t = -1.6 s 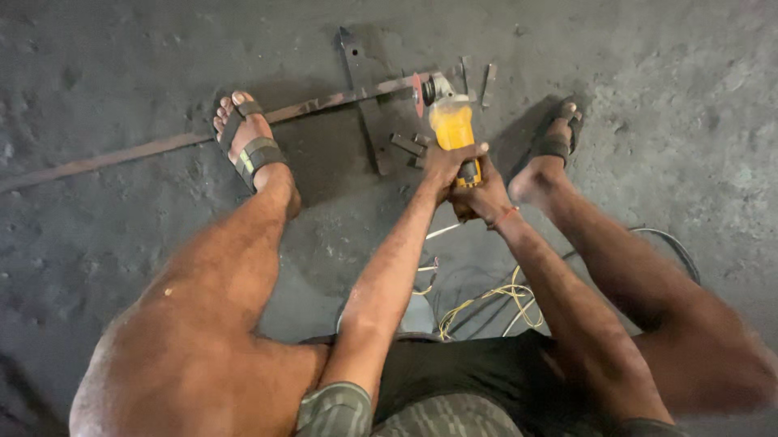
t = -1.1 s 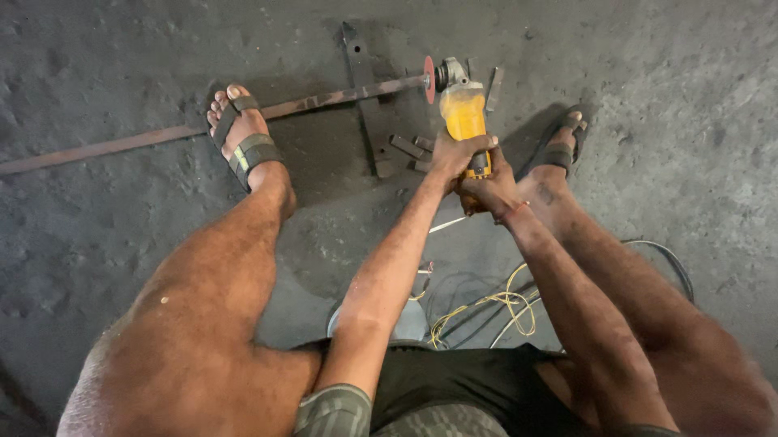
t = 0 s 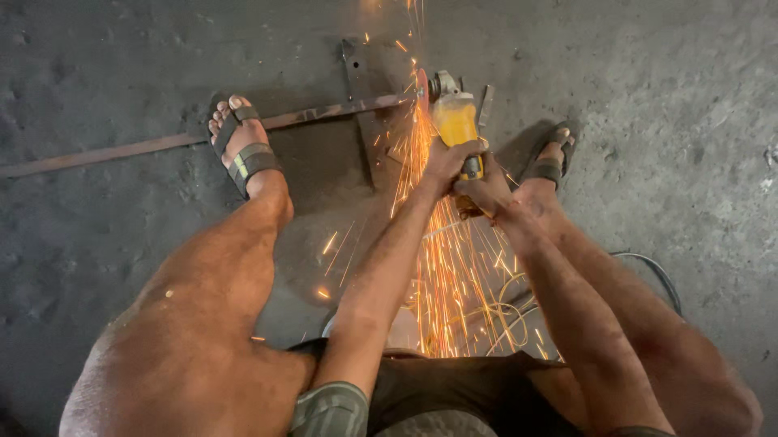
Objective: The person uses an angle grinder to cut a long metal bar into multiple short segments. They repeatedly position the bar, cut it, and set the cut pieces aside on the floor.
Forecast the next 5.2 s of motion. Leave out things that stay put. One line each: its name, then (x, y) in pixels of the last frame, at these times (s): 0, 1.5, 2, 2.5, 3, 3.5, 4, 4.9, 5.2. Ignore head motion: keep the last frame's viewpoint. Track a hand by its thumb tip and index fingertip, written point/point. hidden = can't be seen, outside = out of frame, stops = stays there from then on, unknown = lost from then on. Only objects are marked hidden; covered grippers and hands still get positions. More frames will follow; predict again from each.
yellow angle grinder: (457, 127) (463, 124) (463, 123) (464, 117) (464, 125) (517, 121) (432, 135) (431, 128) (427, 122)
left hand: (483, 139)/(482, 138) (492, 135)/(487, 142) (496, 134)/(487, 118) (496, 124)/(493, 118) (497, 134)/(499, 128) (546, 153)/(523, 135) (459, 151)/(451, 145) (455, 140)/(447, 132) (451, 134)/(448, 126)
right hand: (454, 184)/(465, 151) (464, 182)/(475, 154) (466, 180)/(477, 149) (469, 178)/(476, 156) (466, 180)/(475, 146) (512, 184)/(521, 155) (433, 190)/(441, 161) (437, 179)/(442, 151) (425, 172)/(432, 149)

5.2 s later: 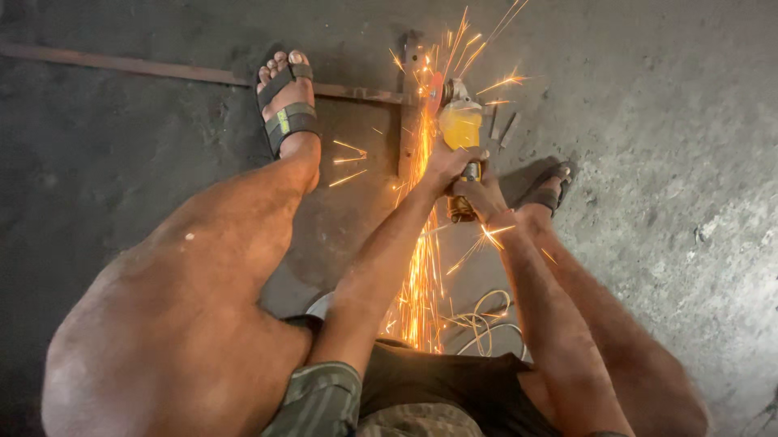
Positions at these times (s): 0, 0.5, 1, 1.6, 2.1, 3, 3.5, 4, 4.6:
yellow angle grinder: (461, 132) (455, 141) (455, 128) (453, 142) (450, 136) (450, 141) (467, 149) (580, 245) (557, 244)
long flat metal bar: (229, 76) (229, 76) (229, 76) (229, 76) (229, 76) (229, 76) (229, 76) (229, 76) (283, 81)
left hand: (485, 150)/(481, 142) (483, 164)/(478, 157) (483, 142)/(473, 115) (482, 160)/(476, 159) (473, 152)/(457, 119) (475, 161)/(467, 145) (497, 167)/(479, 151) (361, 118)/(356, 78) (406, 109)/(410, 102)
right hand: (446, 182)/(454, 161) (447, 199)/(459, 173) (448, 180)/(461, 152) (441, 195)/(457, 166) (441, 188)/(454, 159) (438, 192)/(451, 162) (453, 207)/(466, 181) (557, 320)/(534, 281) (542, 309)/(520, 273)

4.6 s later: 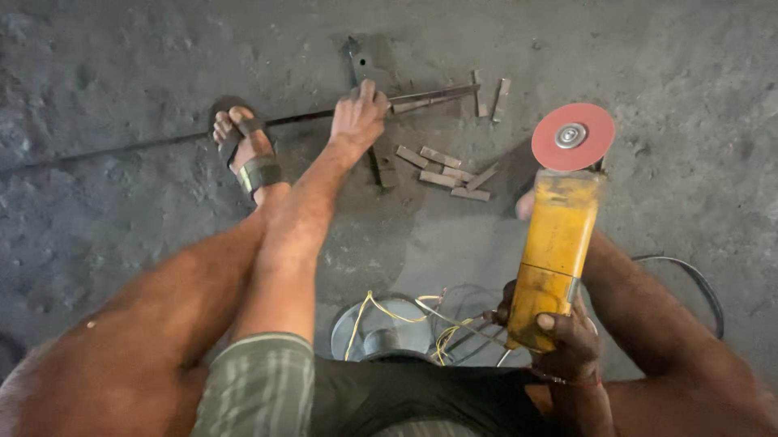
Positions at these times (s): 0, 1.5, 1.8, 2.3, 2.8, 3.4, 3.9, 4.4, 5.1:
yellow angle grinder: (559, 233) (536, 233) (540, 234) (513, 212) (487, 173) (483, 151) (485, 140) (487, 135) (486, 124)
long flat metal bar: (237, 129) (206, 166) (224, 163) (243, 160) stops
left hand: (377, 112)/(380, 102) (337, 135)/(315, 119) (341, 152)/(325, 142) (468, 179)/(478, 187) (515, 195)/(510, 189) (510, 168)/(507, 165) (512, 155)/(509, 153) (517, 148)/(513, 151) (514, 129)/(512, 126)
right hand: (547, 320)/(524, 275) (522, 318)/(510, 270) (521, 312)/(517, 268) (493, 261)/(499, 227) (482, 238)/(498, 200) (484, 213)/(500, 172) (489, 205)/(500, 168) (489, 203)/(501, 171) (494, 184)/(497, 150)

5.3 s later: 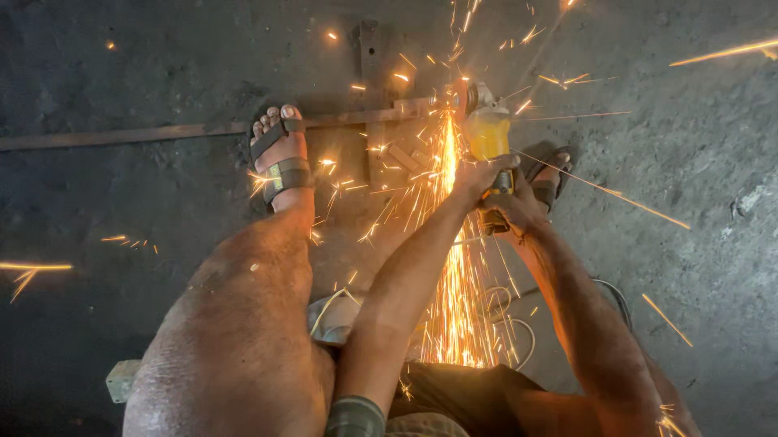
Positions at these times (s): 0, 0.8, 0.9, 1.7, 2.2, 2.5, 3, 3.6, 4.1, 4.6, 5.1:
yellow angle grinder: (489, 141) (488, 138) (487, 139) (486, 137) (488, 156) (484, 151) (474, 174) (452, 165) (450, 158) (450, 148) (452, 163)
left hand: (519, 158)/(506, 154) (515, 150)/(506, 141) (515, 151)/(507, 149) (517, 150)/(511, 151) (518, 171)/(511, 177) (515, 164)/(508, 161) (500, 197)/(489, 190) (477, 184)/(470, 182) (477, 174)/(454, 134) (478, 164)/(474, 165) (481, 175)/(475, 183)
right hand: (483, 201)/(491, 168) (487, 197)/(494, 164) (482, 195)/(490, 160) (487, 196)/(494, 159) (485, 211)/(493, 184) (486, 202)/(489, 178) (471, 235)/(481, 208) (447, 227)/(461, 192) (447, 209)/(461, 180) (447, 209)/(462, 174) (453, 213)/(463, 183)

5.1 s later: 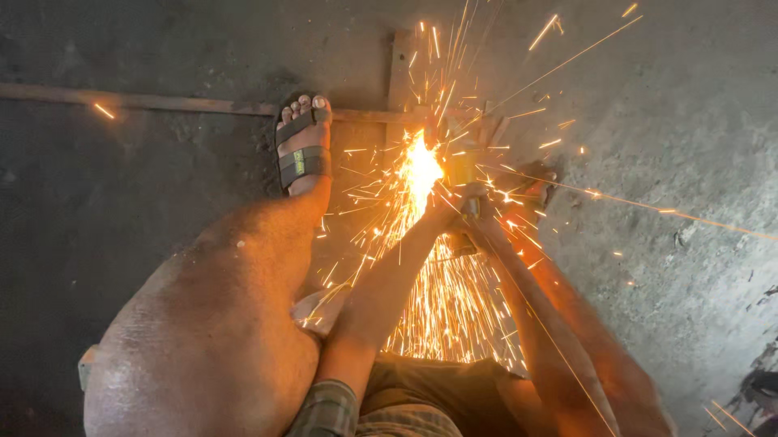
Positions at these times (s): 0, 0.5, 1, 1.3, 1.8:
yellow angle grinder: (458, 169) (461, 148) (460, 158) (458, 149) (460, 162)
left hand: (486, 181)/(478, 188) (489, 162)/(478, 159) (484, 178)/(477, 176) (483, 164)/(475, 144) (484, 178)/(477, 182)

